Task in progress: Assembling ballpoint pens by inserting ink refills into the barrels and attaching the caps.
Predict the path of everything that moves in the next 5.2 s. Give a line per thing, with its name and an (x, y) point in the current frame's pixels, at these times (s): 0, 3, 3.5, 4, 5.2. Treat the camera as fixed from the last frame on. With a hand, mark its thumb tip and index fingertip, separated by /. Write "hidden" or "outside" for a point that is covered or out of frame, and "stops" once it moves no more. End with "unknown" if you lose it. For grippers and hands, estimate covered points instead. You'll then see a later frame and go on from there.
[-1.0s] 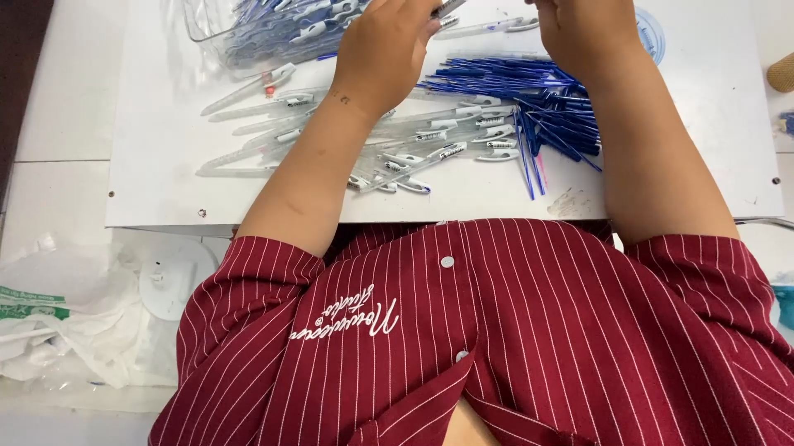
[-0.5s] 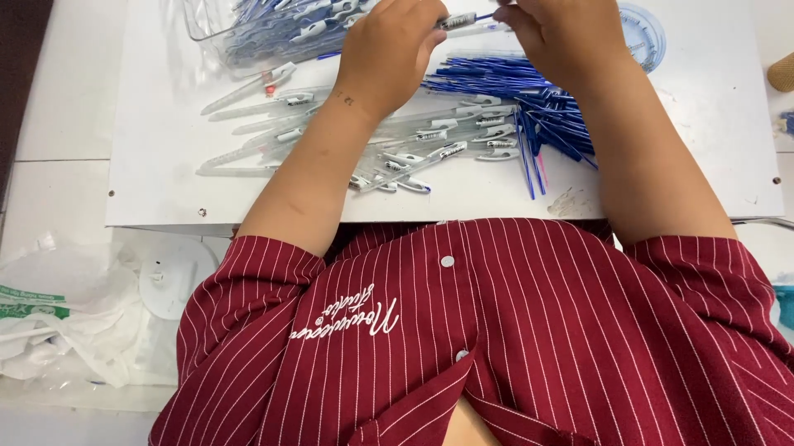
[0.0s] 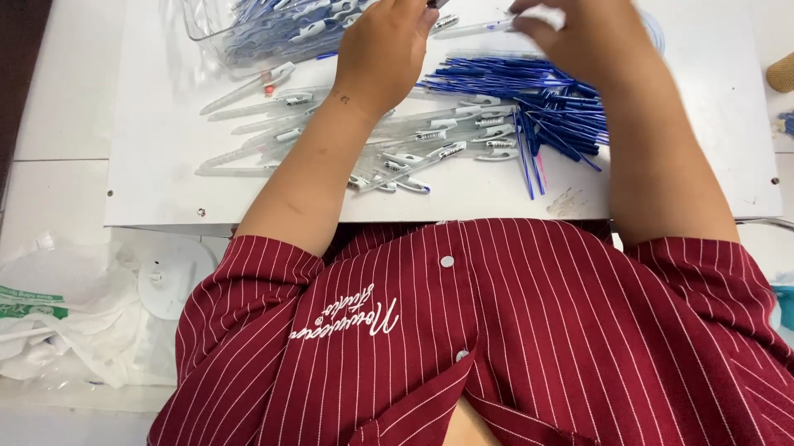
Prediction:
clear pen barrel with white clip: (435, 4) (462, 12) hidden hidden hidden
left hand: (427, 14)/(427, 10) (450, 22)/outside (331, 28)/(319, 24) (323, 69)/(333, 77) (320, 76)/(339, 77)

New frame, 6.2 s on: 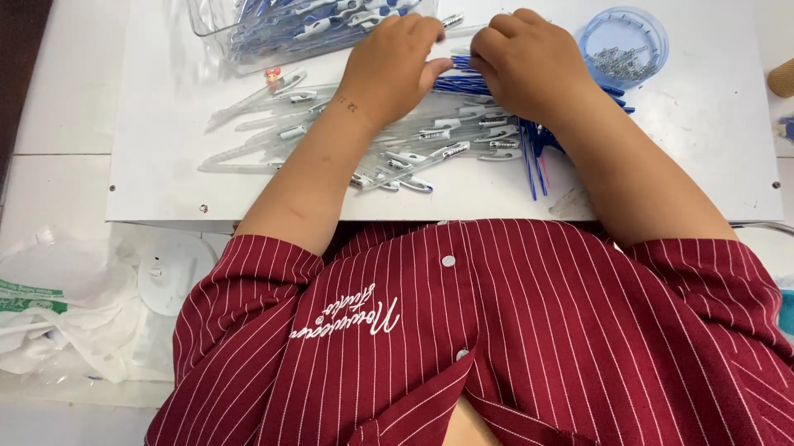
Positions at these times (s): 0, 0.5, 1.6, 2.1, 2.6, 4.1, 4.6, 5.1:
clear pen barrel with white clip: (449, 22) (420, 35) (462, 21) (475, 20) (482, 25) (417, 4) (466, 14) (467, 15)
left hand: (443, 60)/(433, 47) (388, 54)/(384, 59) (405, 42)/(419, 43) (428, 42)/(435, 43) (431, 46)/(442, 45) (406, 13)/outside (427, 34)/(429, 31) (434, 35)/(433, 29)
right hand: (473, 55)/(485, 54) (587, 17)/(603, 21) (601, 28)/(605, 23) outside/(580, 9) outside/(556, 17) unknown

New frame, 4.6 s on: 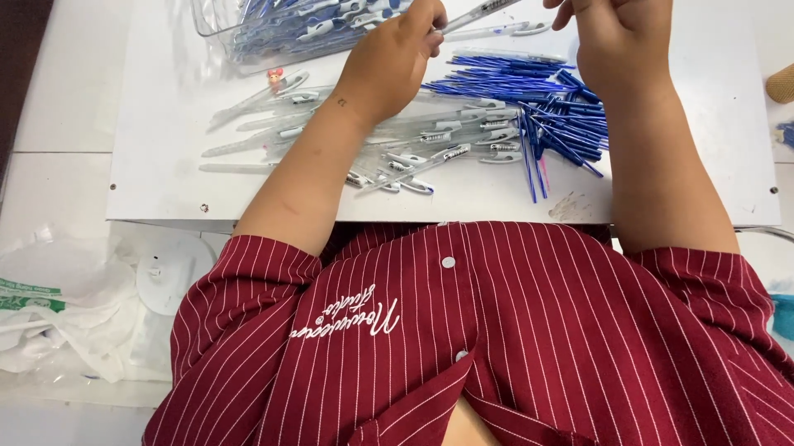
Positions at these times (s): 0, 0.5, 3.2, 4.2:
blue ink refill: hidden hidden (489, 15) outside
left hand: (431, 36)/(433, 33) (437, 38)/(437, 32) (436, 37)/(449, 22) (427, 26)/(440, 22)

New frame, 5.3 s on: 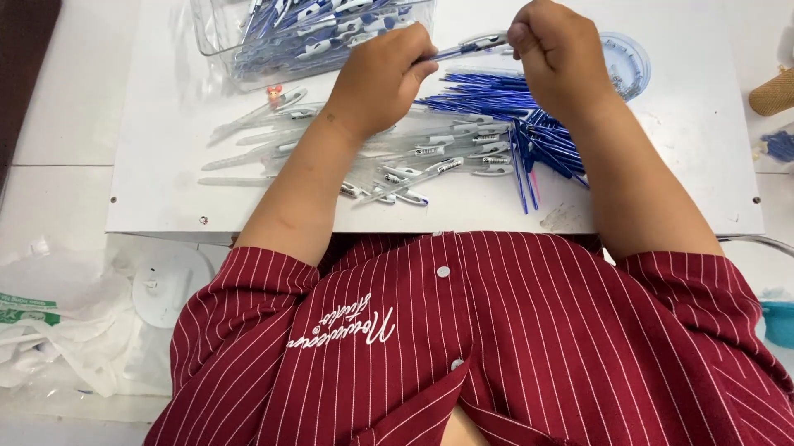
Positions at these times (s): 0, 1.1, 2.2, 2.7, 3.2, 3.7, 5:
clear pen barrel with white clip: (465, 48) (464, 32) (442, 7) hidden hidden hidden hidden
clear pen barrel with white clip: hidden hidden hidden hidden hidden (430, 89) (471, 45)
blue ink refill: (462, 50) (479, 26) (436, 7) hidden hidden hidden hidden
left hand: (430, 61)/(423, 62) (432, 53)/(428, 52) (399, 17)/(401, 11) (380, 53)/(367, 62) (386, 93)/(392, 96) (456, 108)/(441, 108) (463, 65)/(475, 36)
right hand: (525, 26)/(521, 38) (535, 7)/(524, 16) outside/(569, 28) (583, 17)/(595, 35) (592, 71)/(592, 71) (601, 45)/(596, 51) (498, 35)/(483, 34)

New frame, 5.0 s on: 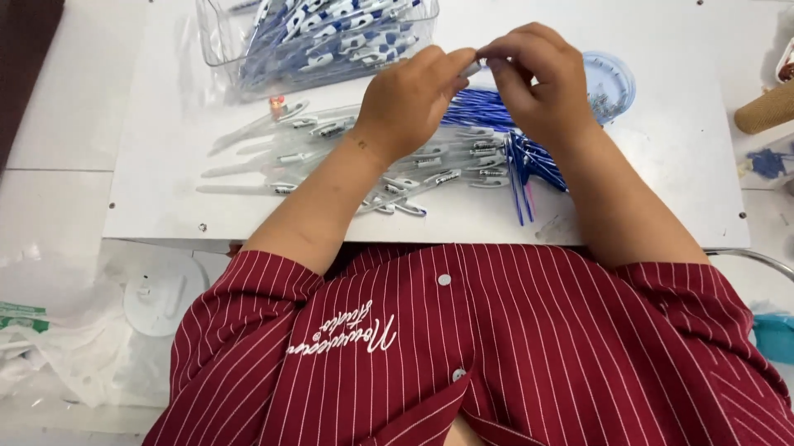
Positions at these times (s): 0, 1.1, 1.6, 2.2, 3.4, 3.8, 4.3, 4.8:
clear pen barrel with white clip: (469, 68) (429, 48) (433, 62) (433, 57) (446, 78) (457, 96) (430, 79) (399, 60)
blue ink refill: hidden hidden hidden (486, 56) (476, 73) hidden hidden hidden
left hand: (461, 87)/(473, 61) (421, 56)/(439, 38) (424, 70)/(438, 57) (427, 66)/(429, 69) (439, 79)/(458, 64) (452, 99)/(466, 82) (413, 47)/(402, 69) (416, 53)/(411, 69)
right hand: (494, 60)/(481, 59) (532, 37)/(530, 9) (488, 118)/(486, 117) (504, 67)/(495, 59) (506, 63)/(496, 64) (473, 87)/(472, 82) unknown

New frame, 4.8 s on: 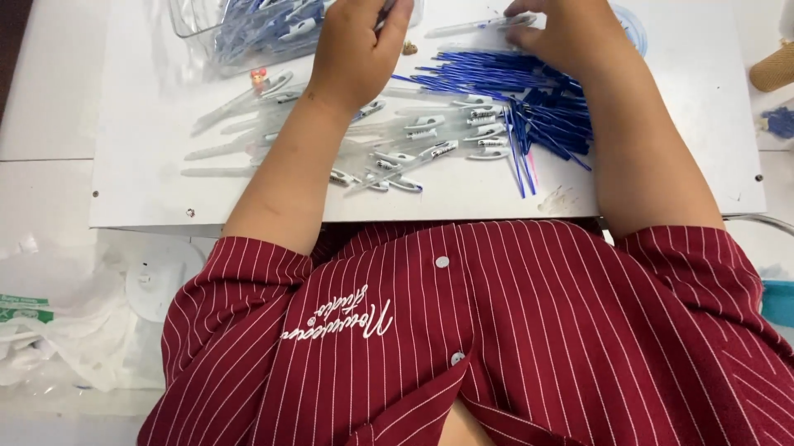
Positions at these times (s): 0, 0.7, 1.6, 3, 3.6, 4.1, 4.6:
clear pen barrel with white clip: (387, 6) (439, 5) (440, 15) (457, 31) (464, 27) hidden hidden
left hand: outside/(401, 17) (427, 19)/(430, 11) (435, 22)/(443, 2) (432, 43)/(460, 8) (444, 43)/(467, 13) (393, 10)/outside (410, 61)/(407, 53)
right hand: (508, 33)/(507, 19) (585, 73)/(603, 65) (530, 51)/(542, 52) (479, 21)/(471, 14) (489, 2)/(491, 47) outside/(559, 6) outside

